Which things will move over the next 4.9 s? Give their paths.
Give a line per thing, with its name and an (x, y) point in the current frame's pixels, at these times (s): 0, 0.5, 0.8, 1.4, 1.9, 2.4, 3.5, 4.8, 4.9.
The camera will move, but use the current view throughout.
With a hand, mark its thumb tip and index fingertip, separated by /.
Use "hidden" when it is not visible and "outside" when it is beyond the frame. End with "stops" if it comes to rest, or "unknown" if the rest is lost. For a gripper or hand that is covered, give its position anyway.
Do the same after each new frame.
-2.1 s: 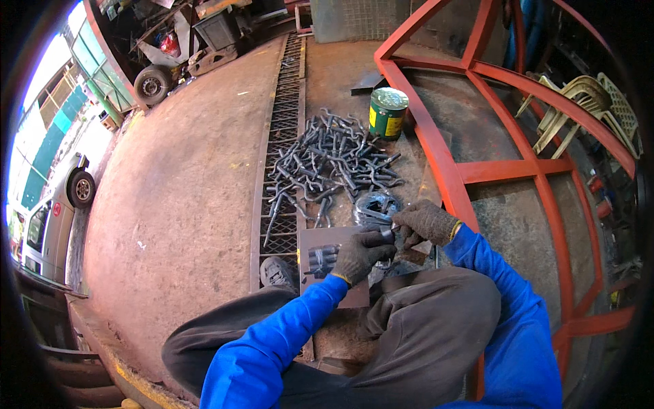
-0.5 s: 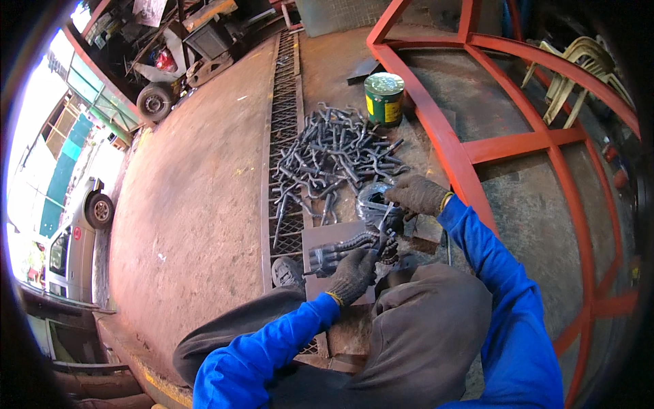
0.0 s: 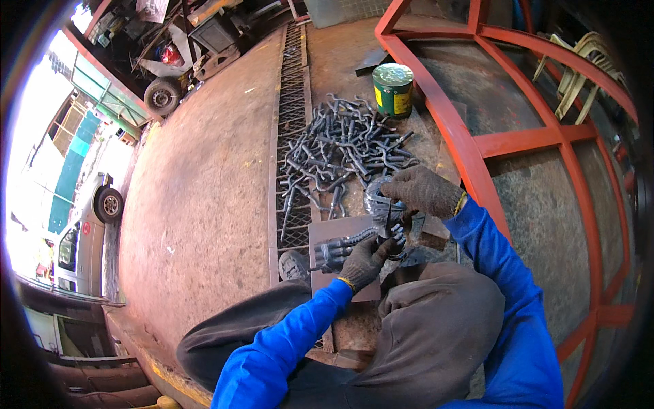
strip of grey plastic twine: (388, 225) (389, 227) (392, 227) (389, 239) (388, 238) (385, 247) (384, 240) (387, 239) (393, 241)
left hand: (391, 245)/(388, 245) (385, 247)/(382, 248) (384, 249)/(392, 261) (378, 247)/(384, 256) (382, 251)/(384, 252) (377, 277)/(378, 279) (396, 255)/(387, 243) (379, 248)/(382, 247) (386, 250)/(386, 251)
right hand: (390, 199)/(384, 194) (392, 176)/(394, 180) (397, 174)/(403, 180) (397, 210)/(411, 222) (390, 194)/(381, 202) (379, 187)/(374, 186) (372, 216)/(364, 218) (394, 227)/(392, 232) (397, 224)/(395, 233)

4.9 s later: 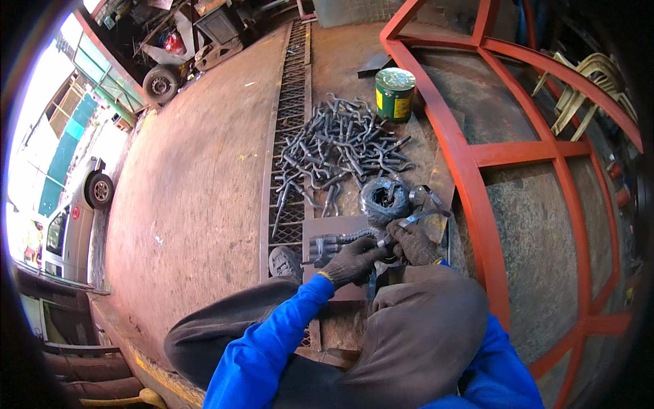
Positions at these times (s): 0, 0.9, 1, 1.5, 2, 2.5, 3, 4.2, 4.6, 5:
left hand: (376, 250)/(376, 252) (381, 259)/(379, 259) (380, 260)/(378, 257) (374, 259)/(369, 263) (382, 247)/(377, 254) (378, 248)/(372, 254) (375, 246)/(370, 252) (376, 274)/(376, 265) (376, 252)/(371, 259) (372, 250)/(373, 258)
right hand: (388, 225)/(385, 234) (385, 217)/(392, 224) (387, 216)/(395, 222) (382, 223)/(379, 230) (386, 229)/(384, 232) (392, 218)/(382, 227) (387, 214)/(379, 222) (388, 236)/(385, 232) (387, 241)/(386, 239) (395, 213)/(394, 211)

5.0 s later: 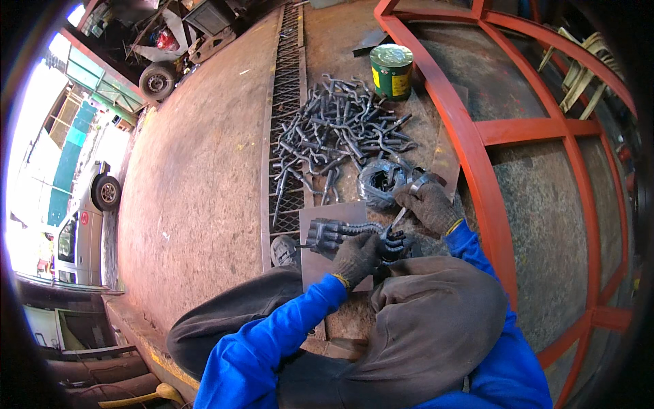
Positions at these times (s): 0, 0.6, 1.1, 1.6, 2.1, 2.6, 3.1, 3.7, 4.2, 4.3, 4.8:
strip of grey plastic twine: (394, 223) (391, 223) (388, 233) (386, 239) (391, 225) (394, 218) (393, 220) (395, 219) (386, 212) (386, 214) (383, 219)
left hand: (376, 237)/(378, 245) (376, 260)/(373, 251) (375, 254)/(379, 259) (374, 267)/(376, 271) (383, 254)/(374, 250) (386, 250)/(389, 227) (380, 268)/(379, 241) (389, 237)/(392, 233) (358, 212)/(377, 230) (359, 215)/(375, 234) (348, 224)/(367, 239)
right hand: (399, 198)/(398, 196) (403, 176)/(400, 182) (409, 159)/(401, 178) (404, 163)/(405, 167) (415, 171)/(403, 179) (412, 187)/(398, 190) (422, 156)/(413, 169) (401, 170)/(393, 174) (363, 177)/(374, 181) (361, 179)/(373, 182) (364, 173)/(372, 181)

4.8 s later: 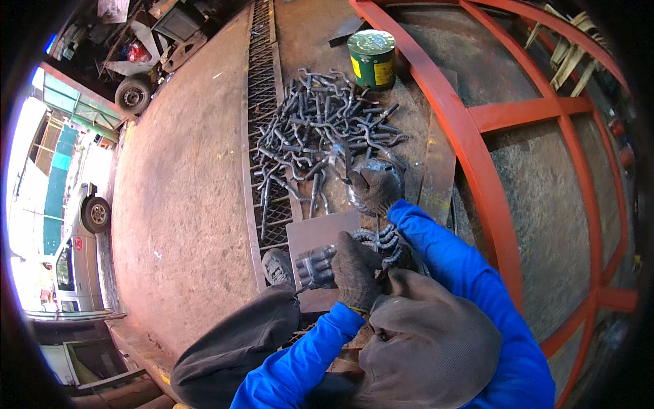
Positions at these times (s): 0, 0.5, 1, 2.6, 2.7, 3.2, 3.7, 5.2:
bundle of bent metal rods: (341, 260) (342, 266) (344, 264) (361, 251) (360, 241) (366, 232) (372, 234) (370, 253)
strip of grey plastic twine: (377, 225) (371, 229) (369, 230) hidden hidden (416, 235) (393, 234) (406, 210)
left hand: (340, 237)/(362, 251) (359, 246)/(358, 255) (345, 227)/(366, 247) (369, 258)/(371, 226) (368, 252)/(367, 216) (372, 246)/(370, 212) (378, 245)/(381, 210) (376, 215)/(383, 229)
right hand: (352, 178)/(361, 184) (350, 185)/(356, 185) (349, 195)/(361, 200) (390, 235)/(394, 229) (399, 238)/(401, 234) (484, 201)/(463, 186) (392, 245)/(392, 242) (391, 174)/(392, 179)

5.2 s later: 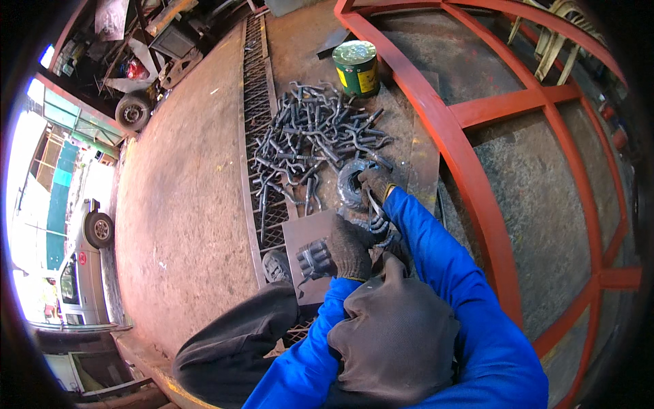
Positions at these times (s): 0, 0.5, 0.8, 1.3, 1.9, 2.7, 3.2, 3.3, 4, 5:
bundle of bent metal rods: (342, 251) (326, 252) (337, 242) (330, 245) (331, 237) (328, 240) (327, 241) (325, 239) (331, 242) (324, 243)
strip of grey plastic twine: (375, 210) (351, 220) (352, 215) (346, 215) (351, 223) (359, 236) (360, 236) (358, 235) (361, 243) (363, 244)
left hand: (341, 215)/(351, 227) (296, 223)/(336, 224) (334, 239)/(340, 205) (342, 252)/(346, 216) (344, 242)/(335, 210) (336, 217)/(334, 208) (335, 219)/(335, 211) (335, 217)/(334, 208) (340, 220)/(340, 211) (343, 238)/(339, 227)
right hand: (356, 179)/(358, 183) (336, 187)/(335, 193) (344, 188)/(347, 180) (344, 196)/(342, 198) (359, 255)/(358, 246) (359, 257)/(361, 250) (361, 258)/(361, 253) (358, 256)/(358, 251) (362, 273)/(364, 266) (348, 271)/(348, 261)

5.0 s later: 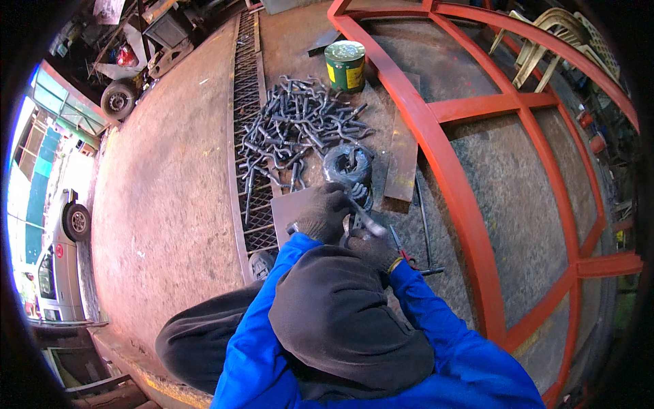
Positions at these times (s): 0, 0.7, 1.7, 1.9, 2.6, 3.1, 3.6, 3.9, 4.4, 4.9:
strip of grey plastic twine: (366, 219) (360, 200) (349, 180) (348, 173) (354, 203) (373, 213) (371, 208) stops
left hand: (348, 211)/(345, 200) (354, 213)/(349, 195) (350, 218)/(354, 201) (354, 215)/(353, 195) (350, 217)/(348, 193) (352, 216)/(353, 192) (348, 218)/(349, 190) (350, 216)/(349, 191) (349, 212)/(347, 189) (351, 203)/(346, 181)
right hand: (350, 244)/(349, 236) (357, 195)/(361, 193) (320, 164)/(313, 171) (371, 148)/(366, 154) (349, 166)/(354, 158) (369, 230)/(363, 219) (375, 213)/(377, 204) (358, 219)/(359, 216) (373, 213)/(361, 235) (371, 265)/(367, 251)

